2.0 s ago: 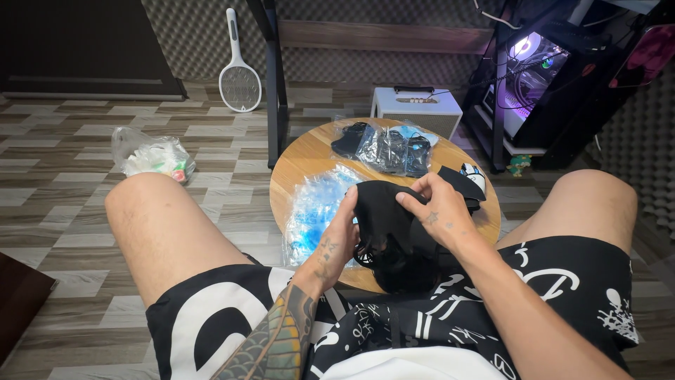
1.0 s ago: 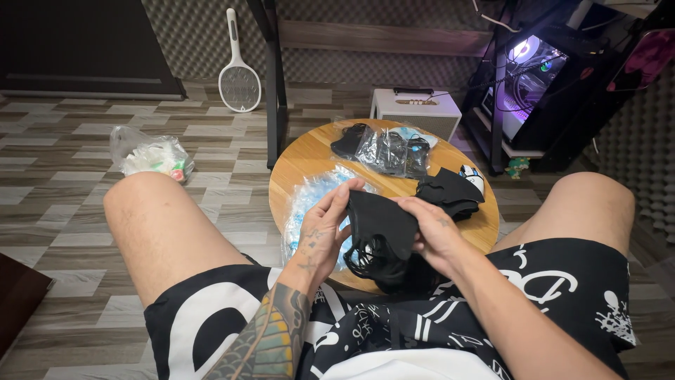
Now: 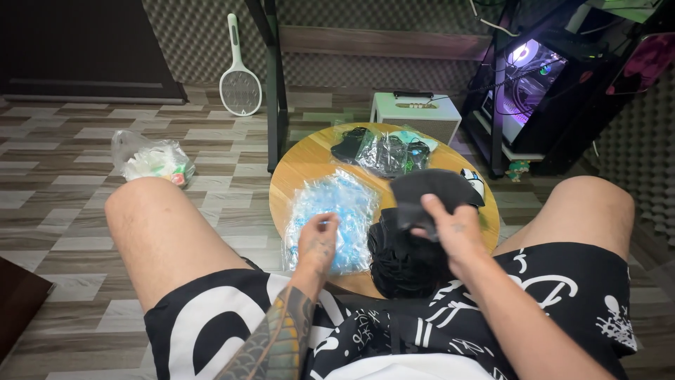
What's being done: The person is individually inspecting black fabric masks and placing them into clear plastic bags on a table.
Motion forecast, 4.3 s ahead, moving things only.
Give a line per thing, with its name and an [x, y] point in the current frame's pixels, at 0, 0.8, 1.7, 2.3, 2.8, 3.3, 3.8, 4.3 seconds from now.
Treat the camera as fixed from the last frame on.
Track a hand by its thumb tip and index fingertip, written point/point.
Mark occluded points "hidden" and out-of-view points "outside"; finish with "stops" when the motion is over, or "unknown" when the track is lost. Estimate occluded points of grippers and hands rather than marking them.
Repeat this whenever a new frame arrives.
stack of black fabric masks: [430, 196] [451, 200] [425, 198] [427, 196] [485, 122] [447, 164] [427, 194] [443, 157]
clear plastic bag: hidden [331, 223] [353, 161] [372, 176] [396, 178] [405, 197] [406, 185] [423, 138]
left hand: [338, 215]/[335, 217] [313, 243]/[283, 238] [327, 165]/[321, 159] [350, 157]/[353, 132] [383, 167]/[395, 131] [419, 180]/[432, 136] [437, 170]/[458, 137] [408, 120]/[365, 91]
right hand: [423, 196]/[432, 204] [447, 195]/[453, 205] [425, 193]/[420, 205] [417, 207]/[437, 193] [481, 131]/[481, 119] [440, 178]/[461, 179] [435, 178]/[439, 184] [465, 158]/[481, 171]

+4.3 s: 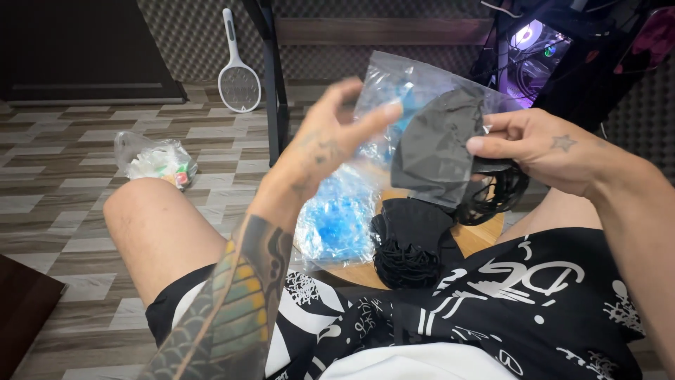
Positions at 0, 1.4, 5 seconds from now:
stack of black fabric masks: [443, 146] [459, 151] hidden
clear plastic bag: [422, 127] [453, 134] hidden
left hand: [404, 108]/[360, 81] [419, 142]/[424, 148] [350, 231]/[355, 236]
right hand: [466, 146]/[483, 159] [486, 171]/[490, 166] [527, 188]/[520, 192]

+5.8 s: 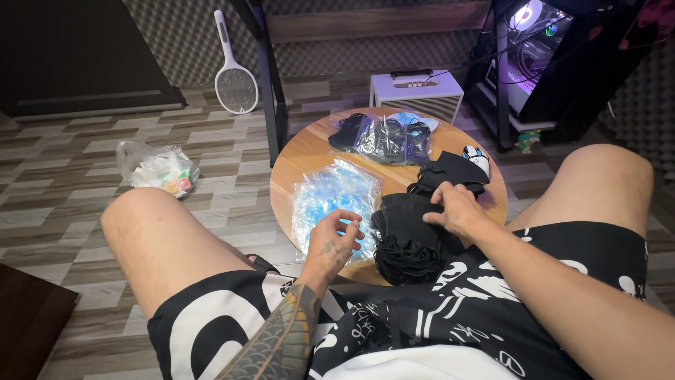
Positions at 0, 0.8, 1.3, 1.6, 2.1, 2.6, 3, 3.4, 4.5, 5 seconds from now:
stack of black fabric masks: [407, 220] [405, 203] [353, 207] [352, 209] [355, 213] [359, 208] [377, 213] [379, 214] [364, 213] [361, 212]
black fabric mask: hidden hidden [410, 218] [412, 214] [416, 212] [388, 212] [381, 214] [381, 214] hidden hidden
left hand: [355, 223]/[361, 223] [385, 206]/[378, 204] [350, 207]/[345, 210] [347, 207]/[341, 210] [353, 207]/[344, 205] [339, 189]/[353, 199] [365, 206]/[369, 203] [366, 206]/[374, 205] [354, 208]/[360, 207] [353, 207]/[358, 206]
right hand: [427, 219]/[436, 204] [420, 180]/[420, 172] [425, 219]/[436, 201] [435, 215]/[444, 203] [447, 205]/[447, 200] [410, 190]/[407, 184] [403, 196]/[406, 189] [405, 198]/[404, 199] [425, 220]/[436, 202] [440, 199]/[443, 196]

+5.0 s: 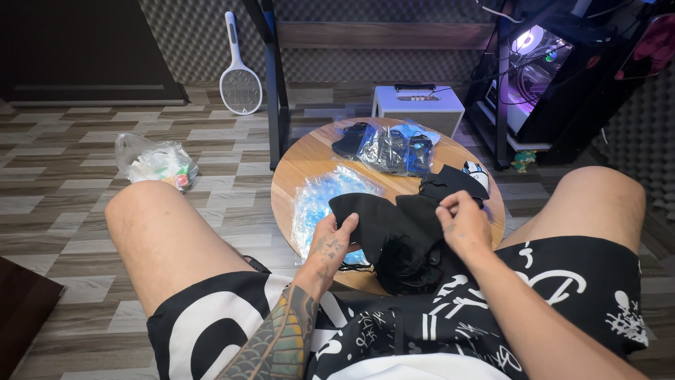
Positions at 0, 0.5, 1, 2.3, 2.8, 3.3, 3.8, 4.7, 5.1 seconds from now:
stack of black fabric masks: [365, 218] [364, 216] [381, 225] [387, 225] [364, 219] [365, 222] [358, 219] [376, 224] [378, 221]
black fabric mask: [420, 222] [397, 223] [385, 225] hidden hidden hidden hidden hidden hidden
black fabric mask: hidden hidden hidden hidden [410, 229] [411, 227] [429, 208] [382, 224] hidden
left hand: [358, 213]/[362, 212] [370, 212]/[371, 217] [385, 211]/[387, 227] [354, 192]/[370, 193] [360, 212]/[364, 218] [360, 213]/[361, 216] [353, 210]/[354, 213] [370, 197]/[382, 219] [369, 202]/[379, 219]
right hand: [442, 211]/[444, 207] [415, 199]/[415, 192] [405, 209]/[404, 199] [402, 199]/[392, 196] [420, 217]/[429, 205] [425, 229]/[438, 212] [455, 190]/[455, 185] [401, 209]/[402, 200] [392, 197]/[391, 194]

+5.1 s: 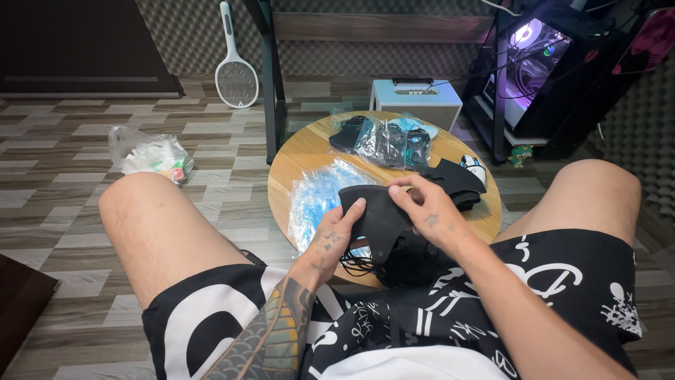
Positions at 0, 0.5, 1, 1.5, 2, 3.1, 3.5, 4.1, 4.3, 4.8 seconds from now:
stack of black fabric masks: [377, 215] [380, 217] [379, 218] [358, 213] [359, 214] [348, 204] [373, 216] [379, 217] stops
black fabric mask: hidden hidden hidden [407, 223] [409, 222] [390, 207] [379, 215] hidden hidden hidden
left hand: [367, 197]/[378, 214] [345, 186]/[358, 182] [380, 205]/[382, 214] [356, 205]/[357, 210] [356, 207]/[356, 211] [361, 200]/[361, 207] [380, 200]/[383, 214] [365, 193]/[378, 209] [344, 185]/[363, 184] [378, 205]/[383, 214]
right hand: [391, 191]/[389, 188] [396, 194]/[389, 199] [393, 188]/[389, 190] [414, 230]/[431, 210] [421, 225]/[438, 208] [407, 188]/[408, 180] [396, 201]/[398, 187] [395, 191]/[390, 192] [399, 194]/[390, 198] [401, 191]/[393, 199]

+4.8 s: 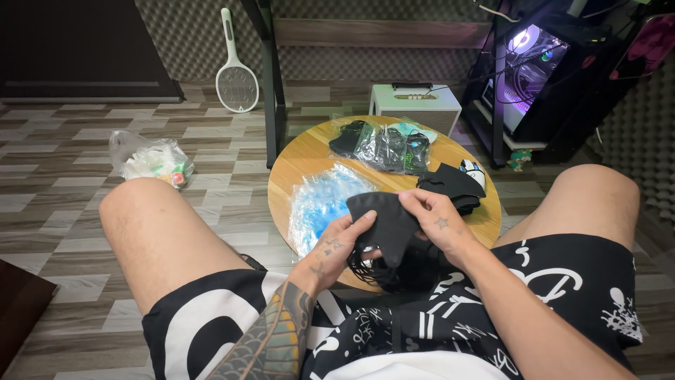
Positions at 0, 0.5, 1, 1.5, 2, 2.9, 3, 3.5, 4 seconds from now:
stack of black fabric masks: [384, 222] [358, 216] [358, 216] [356, 214] [372, 222] [385, 218] [384, 218] [387, 198] [387, 168]
black fabric mask: hidden [407, 226] [411, 225] [425, 203] [381, 222] hidden hidden hidden hidden
left hand: [378, 208]/[383, 218] [350, 206]/[351, 209] [348, 208]/[347, 209] [344, 206]/[344, 210] [369, 205]/[373, 218] [347, 187]/[362, 185] [348, 190]/[362, 185] [382, 184]/[387, 194] [376, 157]/[382, 170]
right hand: [401, 195]/[393, 202] [419, 234]/[433, 216] [430, 226]/[443, 218] [453, 190]/[450, 187] [399, 205]/[400, 196] [405, 193]/[396, 191] [403, 195]/[394, 194] [404, 172]/[397, 169] [454, 150]/[454, 153]

